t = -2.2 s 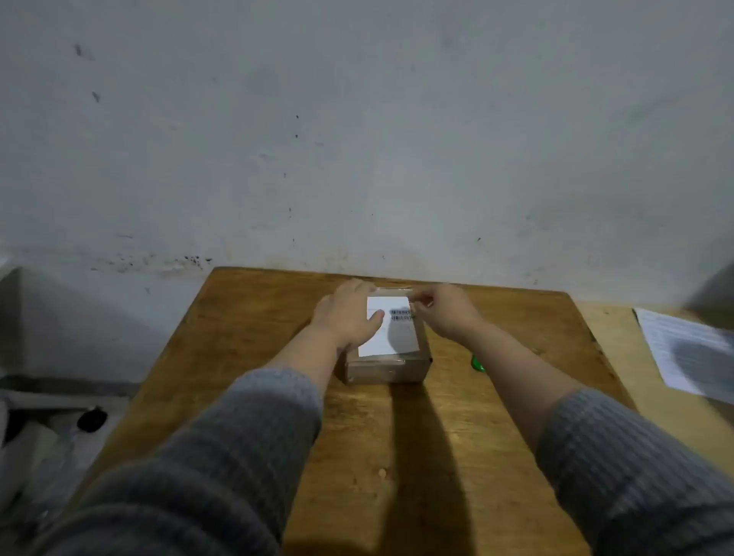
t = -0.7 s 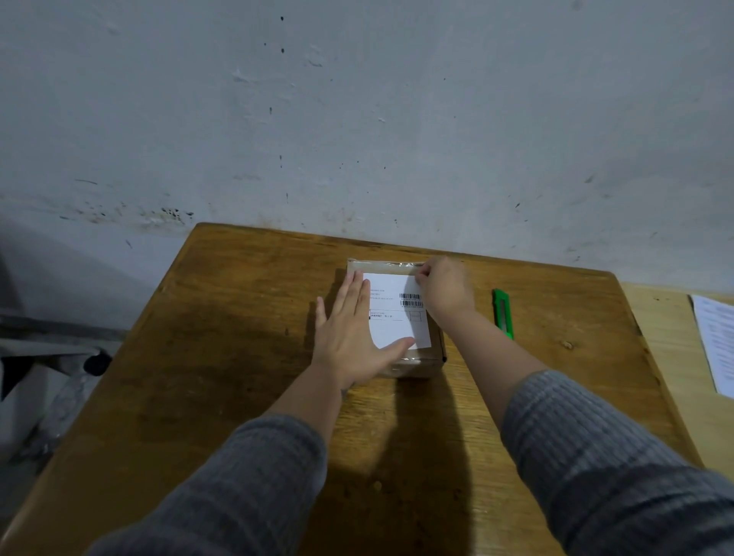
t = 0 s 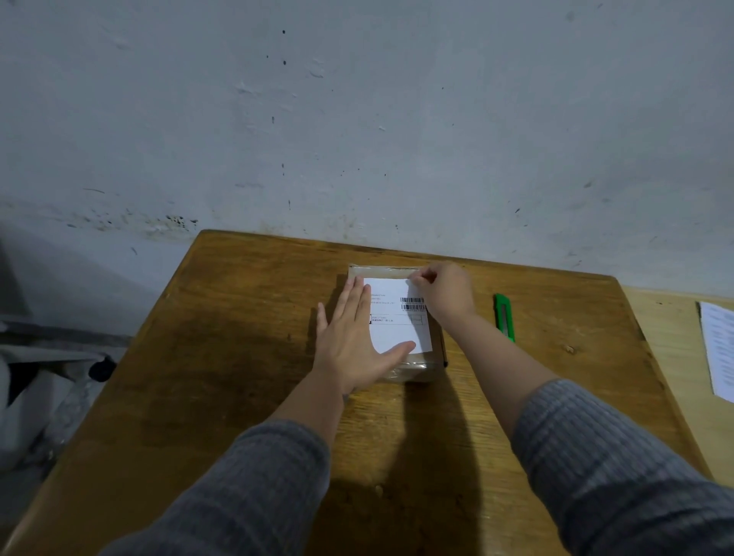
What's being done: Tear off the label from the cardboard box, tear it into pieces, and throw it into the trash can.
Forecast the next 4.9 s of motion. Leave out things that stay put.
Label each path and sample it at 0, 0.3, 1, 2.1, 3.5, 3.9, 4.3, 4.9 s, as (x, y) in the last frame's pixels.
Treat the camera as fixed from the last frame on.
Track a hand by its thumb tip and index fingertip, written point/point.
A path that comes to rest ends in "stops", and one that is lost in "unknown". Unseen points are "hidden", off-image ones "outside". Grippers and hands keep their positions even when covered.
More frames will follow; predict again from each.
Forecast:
white shipping label: (397, 315) (397, 316) (396, 314) (396, 318) outside outside outside outside
left hand: (413, 338)/(365, 276) (413, 338)/(366, 277) (413, 338)/(364, 277) (412, 364)/(359, 287) outside outside outside outside
right hand: (417, 274)/(413, 279) (418, 279)/(415, 277) (419, 269)/(412, 272) (415, 277)/(412, 286) outside outside outside outside

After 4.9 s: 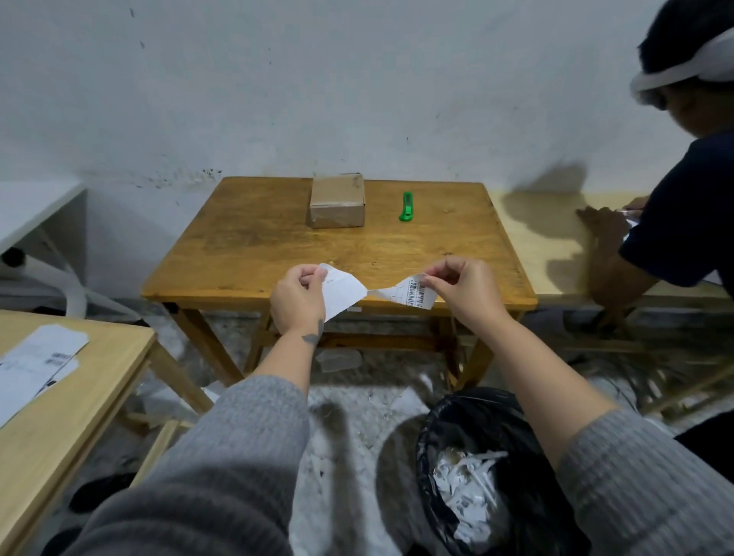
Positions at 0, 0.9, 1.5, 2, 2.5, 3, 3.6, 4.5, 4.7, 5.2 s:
white shipping label: (344, 291) (446, 311) (463, 301) (464, 309) (453, 308) (457, 308) (455, 306) (482, 337) (507, 376) (508, 462)
left hand: (319, 266)/(320, 269) (442, 293)/(436, 288) (457, 280)/(443, 266) (459, 279)/(459, 286) (450, 273)/(454, 284) (453, 277)/(458, 287) (455, 269)/(459, 281) (485, 306)/(488, 311) (521, 349)/(517, 354) (502, 455)/(505, 443)
right hand: (421, 276)/(421, 276) (459, 276)/(458, 270) (465, 281)/(462, 287) (457, 285)/(462, 288) (455, 281)/(462, 288) (461, 285)/(465, 290) (461, 282)/(471, 289) (491, 317)/(490, 319) (509, 360)/(508, 361) (522, 461)/(522, 455)

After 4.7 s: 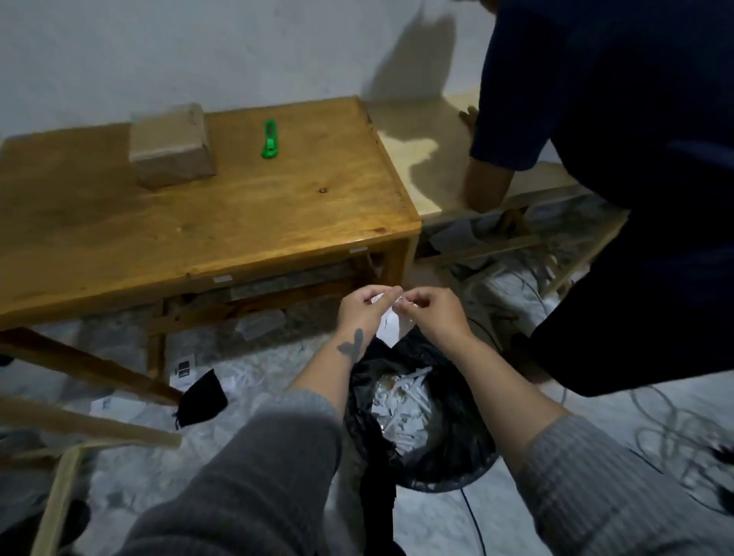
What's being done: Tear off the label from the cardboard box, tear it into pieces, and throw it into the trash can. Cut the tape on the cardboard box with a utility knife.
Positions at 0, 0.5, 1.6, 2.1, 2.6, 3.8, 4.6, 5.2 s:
white shipping label: (392, 321) (422, 392) hidden hidden hidden hidden hidden hidden
green utility knife: (270, 139) (270, 139) (270, 139) (270, 139) (258, 133) (163, 93) (164, 95) (203, 86)
left hand: (401, 289)/(400, 295) (415, 387)/(418, 373) (236, 169)/(239, 162) (178, 119)/(186, 115) (180, 130)/(177, 120) (175, 132)/(142, 118) stops
right hand: (391, 303)/(392, 304) (433, 387)/(434, 381) (268, 163)/(264, 166) (255, 127)/(256, 127) (264, 143)/(268, 140) (173, 88)/(160, 83) (187, 86)/(155, 81) (220, 71)/(192, 71)

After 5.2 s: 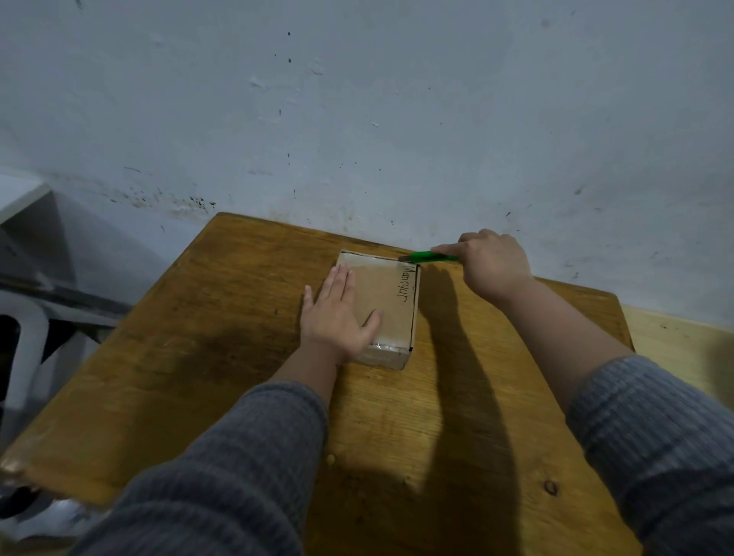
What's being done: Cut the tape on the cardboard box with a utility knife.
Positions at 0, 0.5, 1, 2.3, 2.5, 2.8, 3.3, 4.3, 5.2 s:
green utility knife: (437, 256) (451, 262) (414, 305) (357, 341) (357, 341) (391, 345) (358, 347) (375, 347) (459, 351)
left hand: (379, 306)/(349, 266) (380, 306)/(349, 266) (352, 352)/(344, 283) (341, 351)/(341, 286) (341, 350)/(342, 287) (341, 350)/(341, 287) (342, 350)/(341, 287) (359, 354)/(367, 291) (377, 359)/(373, 290)
right hand: (469, 249)/(432, 234) (483, 261)/(452, 243) (428, 306)/(419, 287) (383, 345)/(367, 326) (384, 347)/(368, 327) (417, 346)/(401, 325) (386, 355)/(371, 333) (407, 355)/(394, 333) (476, 359)/(468, 332)

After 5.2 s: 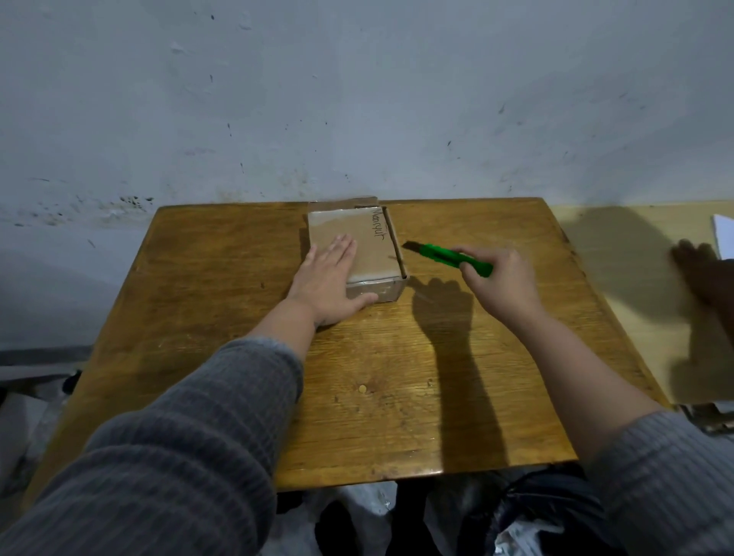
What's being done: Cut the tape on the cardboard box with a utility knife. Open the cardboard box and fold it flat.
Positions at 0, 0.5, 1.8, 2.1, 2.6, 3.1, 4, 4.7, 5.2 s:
small cardboard box: (356, 252) (356, 252) (302, 272) (279, 280) (280, 283) (288, 284) (289, 287) (332, 297) (332, 311)
green utility knife: (451, 257) (472, 239) (458, 260) stops
left hand: (378, 293)/(355, 235) (387, 254)/(358, 221) (322, 277)/(297, 240) (299, 285)/(273, 248) (299, 288)/(272, 250) (300, 286)/(274, 248) (303, 288)/(279, 246) (296, 304)/(260, 268) (285, 319)/(268, 273)
right hand: (463, 263)/(450, 244) (467, 252)/(478, 237) (368, 272)/(369, 260) (348, 305)/(345, 292) (335, 316)/(323, 295) (382, 310)/(387, 285) (342, 234)/(333, 232) (416, 303)/(416, 286) (371, 303)/(361, 279)

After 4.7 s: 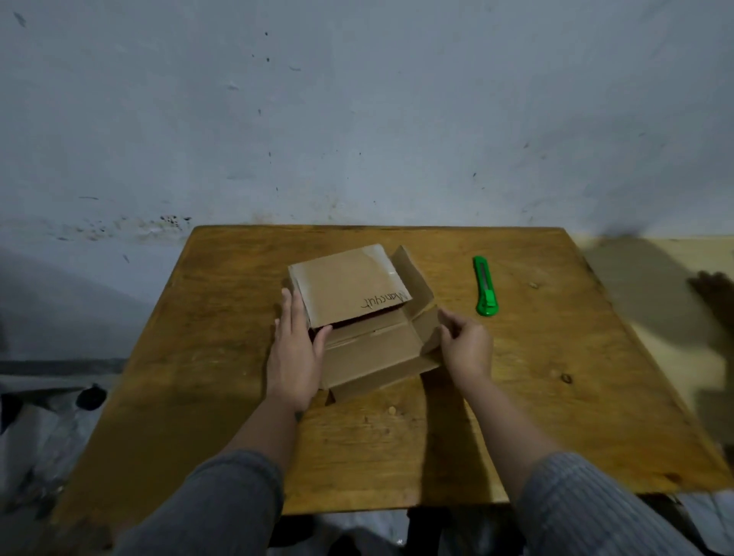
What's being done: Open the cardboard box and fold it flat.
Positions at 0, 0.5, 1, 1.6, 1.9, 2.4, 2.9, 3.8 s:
small cardboard box: (361, 318) (361, 332) (363, 324) (353, 309) (356, 308) (363, 317) (364, 325) (360, 335)
left hand: (329, 323)/(295, 287) (318, 337)/(303, 292) (317, 339)/(305, 291) (309, 293)/(300, 269) (304, 296)/(303, 266) (305, 303)/(303, 276) (321, 349)/(313, 309) (272, 358)/(240, 337)
right hand: (444, 326)/(443, 310) (402, 325)/(391, 300) (409, 273)/(417, 241) (416, 239)/(420, 204) (405, 226)/(406, 202) (396, 248)/(409, 213) (334, 359)/(343, 325) (335, 363)/(344, 327)

